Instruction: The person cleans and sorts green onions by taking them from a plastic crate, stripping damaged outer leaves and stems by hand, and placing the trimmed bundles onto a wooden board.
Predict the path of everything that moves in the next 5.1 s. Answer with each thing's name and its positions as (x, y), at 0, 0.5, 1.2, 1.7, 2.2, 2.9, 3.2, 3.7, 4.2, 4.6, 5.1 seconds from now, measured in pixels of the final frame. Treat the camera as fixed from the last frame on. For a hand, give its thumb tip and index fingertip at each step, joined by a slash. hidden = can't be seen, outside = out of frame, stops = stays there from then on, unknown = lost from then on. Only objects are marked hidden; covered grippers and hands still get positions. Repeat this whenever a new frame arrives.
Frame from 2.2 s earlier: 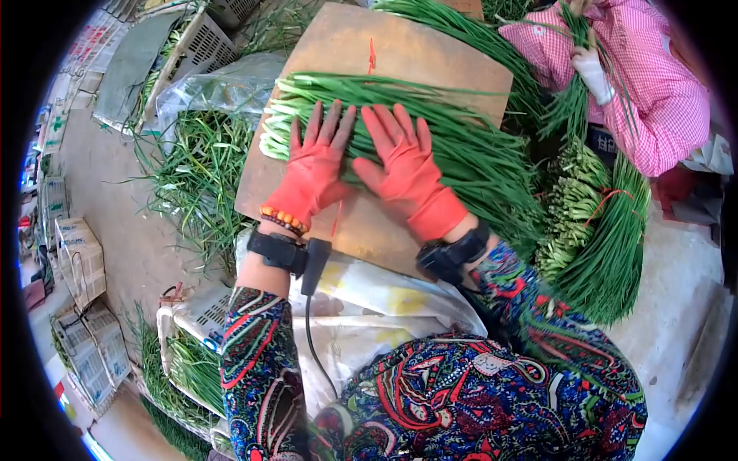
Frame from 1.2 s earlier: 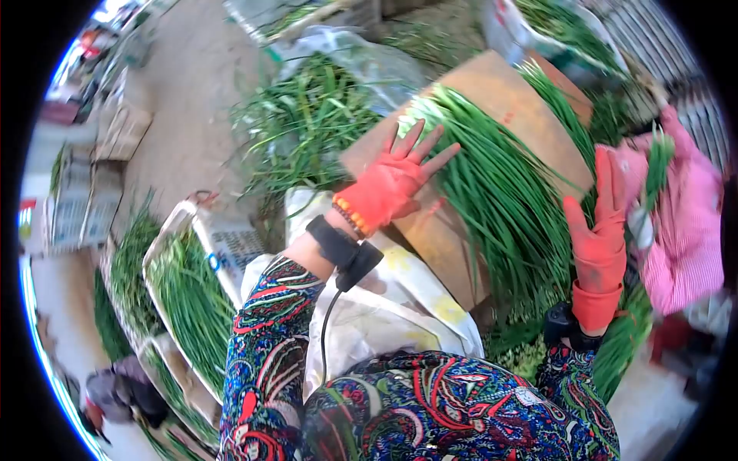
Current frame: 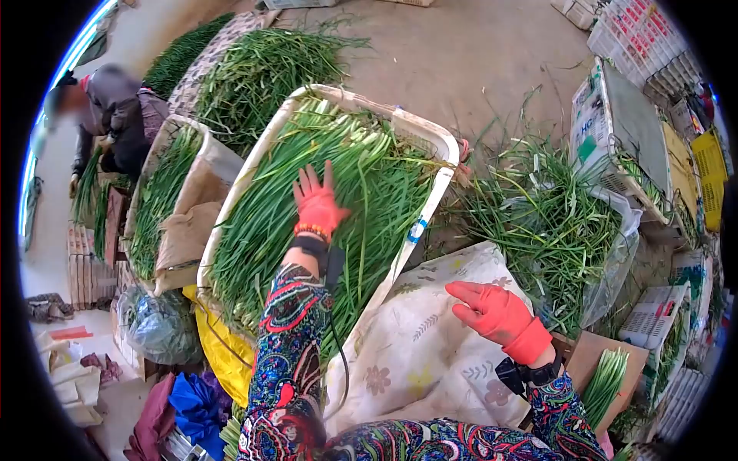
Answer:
bunch of green onions: (323, 167) (334, 171) (375, 255) (367, 268) (251, 314) (443, 390) (457, 322) (453, 280) (503, 278) (444, 335) (368, 401)
left hand: (348, 214)/(326, 160) (322, 195)/(319, 151) (378, 181)/(364, 169) (378, 304)/(372, 227) (255, 297)/(222, 236) (447, 413)/(428, 328) (491, 307)/(491, 270) (469, 262)/(460, 252) (511, 333)/(514, 286) (386, 229)/(430, 218) (259, 351)/(313, 298)
right hand: (457, 313)/(453, 290) (417, 206)/(395, 210) (438, 207)/(402, 199) (439, 227)/(410, 212) (236, 360)/(256, 215) (524, 317)/(482, 310) (507, 255)/(482, 256) (479, 245)/(459, 250) (519, 254)/(500, 250) (450, 407)/(466, 336) (433, 434)/(409, 410)

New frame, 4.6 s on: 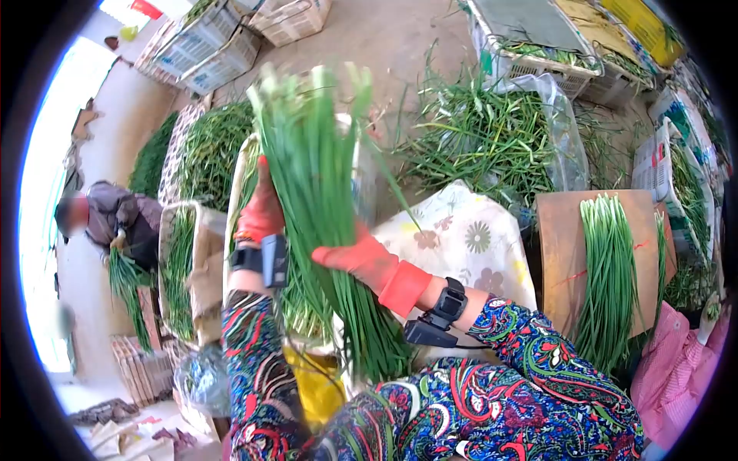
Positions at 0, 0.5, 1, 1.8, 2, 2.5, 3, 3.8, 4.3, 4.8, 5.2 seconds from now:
bunch of green onions: (321, 213) (304, 291) (281, 297) (256, 306) (265, 278) (368, 212) (376, 251) (365, 268) (370, 268) (355, 264) (354, 264)
left hand: (254, 166)/(297, 159) (228, 269)/(256, 234) (220, 281)/(245, 249) (201, 280)/(226, 254) (216, 232)/(234, 210) (379, 304)/(357, 257) (339, 336)/(331, 301) (339, 334)/(323, 304) (336, 336)/(320, 302) (344, 344)/(341, 324) (345, 346)/(345, 329)
right hand: (321, 247)/(321, 201) (353, 300)/(338, 293) (288, 209)/(286, 222) (250, 284)/(245, 285) (258, 271)/(250, 270) (390, 200)/(358, 194) (460, 162)/(444, 163) (394, 239)/(401, 237) (448, 184)/(460, 198) (441, 226)/(455, 203) (429, 234)/(420, 239)

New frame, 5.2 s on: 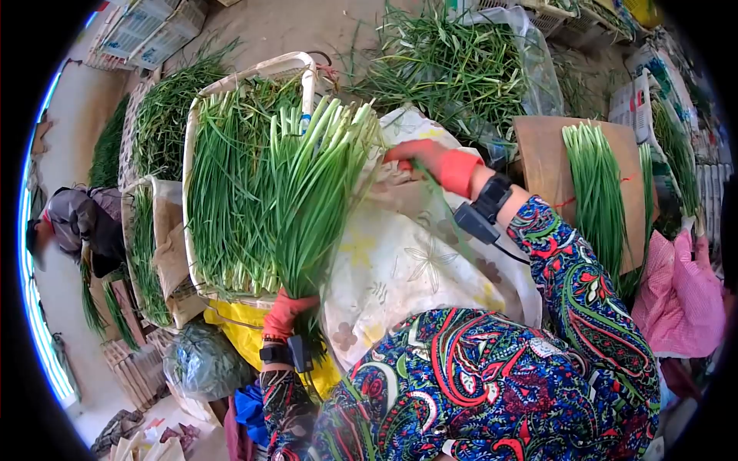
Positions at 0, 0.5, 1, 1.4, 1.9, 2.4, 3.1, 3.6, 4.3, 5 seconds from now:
left hand: (316, 301)/(313, 281) (318, 303)/(313, 285) (318, 302)/(317, 293) (317, 302)/(317, 293) (314, 307)/(316, 297) (315, 305)/(316, 297) (317, 306)/(319, 298) (319, 305)/(320, 296) (323, 300)/(320, 293) (325, 302)/(322, 287)
right hand: (397, 157)/(387, 165) (492, 68)/(496, 60) (364, 199)/(366, 186) (424, 111)/(412, 110) (390, 75)/(376, 80) (380, 96)/(363, 98) (364, 119)/(348, 126) (353, 127)/(351, 133) (495, 41)/(498, 28) (371, 159)/(382, 179)

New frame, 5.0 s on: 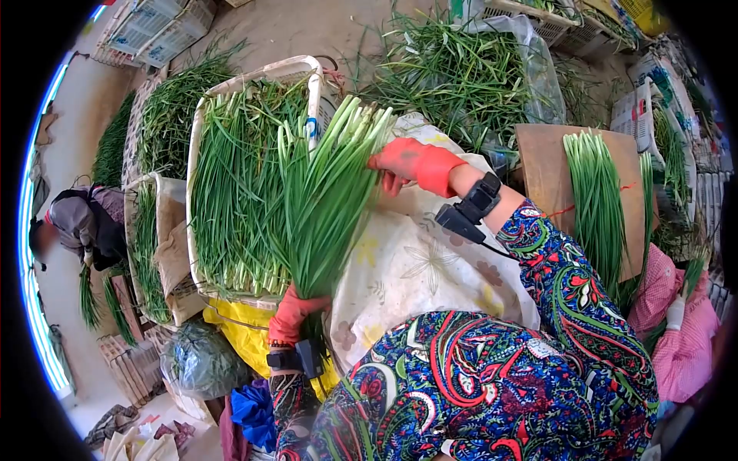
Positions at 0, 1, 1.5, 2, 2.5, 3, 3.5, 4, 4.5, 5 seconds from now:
left hand: (326, 302)/(324, 287) (326, 302)/(323, 287) (322, 302)/(320, 289) (321, 301)/(317, 280) (313, 295)/(300, 270) (313, 294)/(298, 265) (311, 296)/(294, 264) (306, 292)/(287, 255) stops
right hand: (376, 162)/(386, 182) (357, 153)/(362, 165) (477, 46)/(481, 41) (378, 135)/(373, 129) (416, 93)/(417, 84) (385, 147)/(377, 135) (379, 142)/(370, 136) (420, 84)/(414, 67) (362, 130)/(355, 125) (445, 54)/(441, 51)

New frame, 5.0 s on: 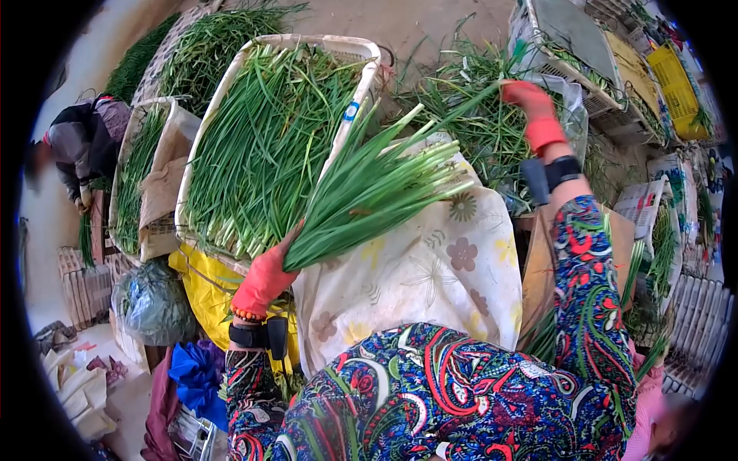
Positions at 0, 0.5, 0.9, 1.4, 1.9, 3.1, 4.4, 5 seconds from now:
bunch of green onions: (360, 198) (355, 202) (351, 189) (369, 69) (385, 93) (409, 232) (375, 260) (369, 261)
left hand: (298, 265)/(299, 221) (300, 266)/(301, 223) (271, 212)/(295, 169) (249, 67)/(298, 16) (289, 79)/(336, 38) (326, 316)/(338, 260) (338, 306)/(354, 287) (335, 305)/(347, 286)
right hand: (510, 96)/(505, 91) (375, 218)/(382, 208) (411, 203)/(400, 207) (504, 140)/(488, 134) (405, 127)/(404, 126) (443, 169)/(397, 167) (474, 142)/(460, 132) (403, 204)/(402, 195)

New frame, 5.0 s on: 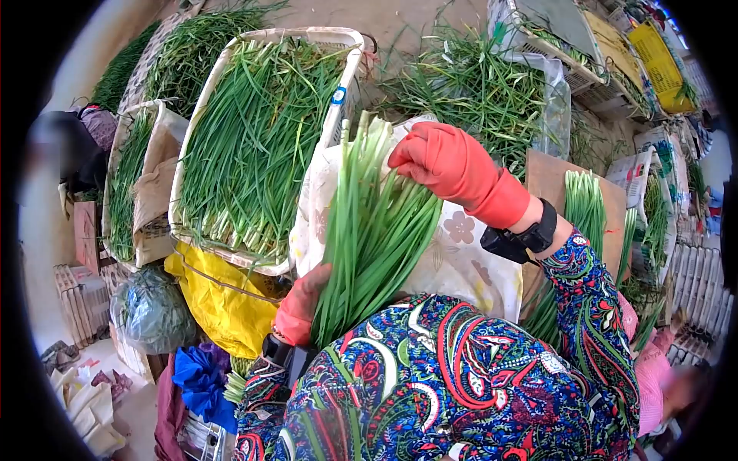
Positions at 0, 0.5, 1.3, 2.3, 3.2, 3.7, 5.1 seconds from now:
bunch of green onions: (369, 236) (373, 231) (367, 252) (366, 233) (355, 251) (371, 244) (406, 239)
left hand: (338, 285)/(349, 265) (337, 293)/(343, 266) (328, 276)/(350, 261) (308, 285)/(335, 273) (316, 286)/(330, 272) (322, 280)/(338, 272) (367, 305)/(368, 239)
right hand: (401, 173)/(399, 164) (512, 37)/(511, 21) (380, 197)/(381, 194) (440, 133)/(427, 125) (377, 212)/(370, 204) (379, 162)/(375, 172) (436, 151)/(427, 157)

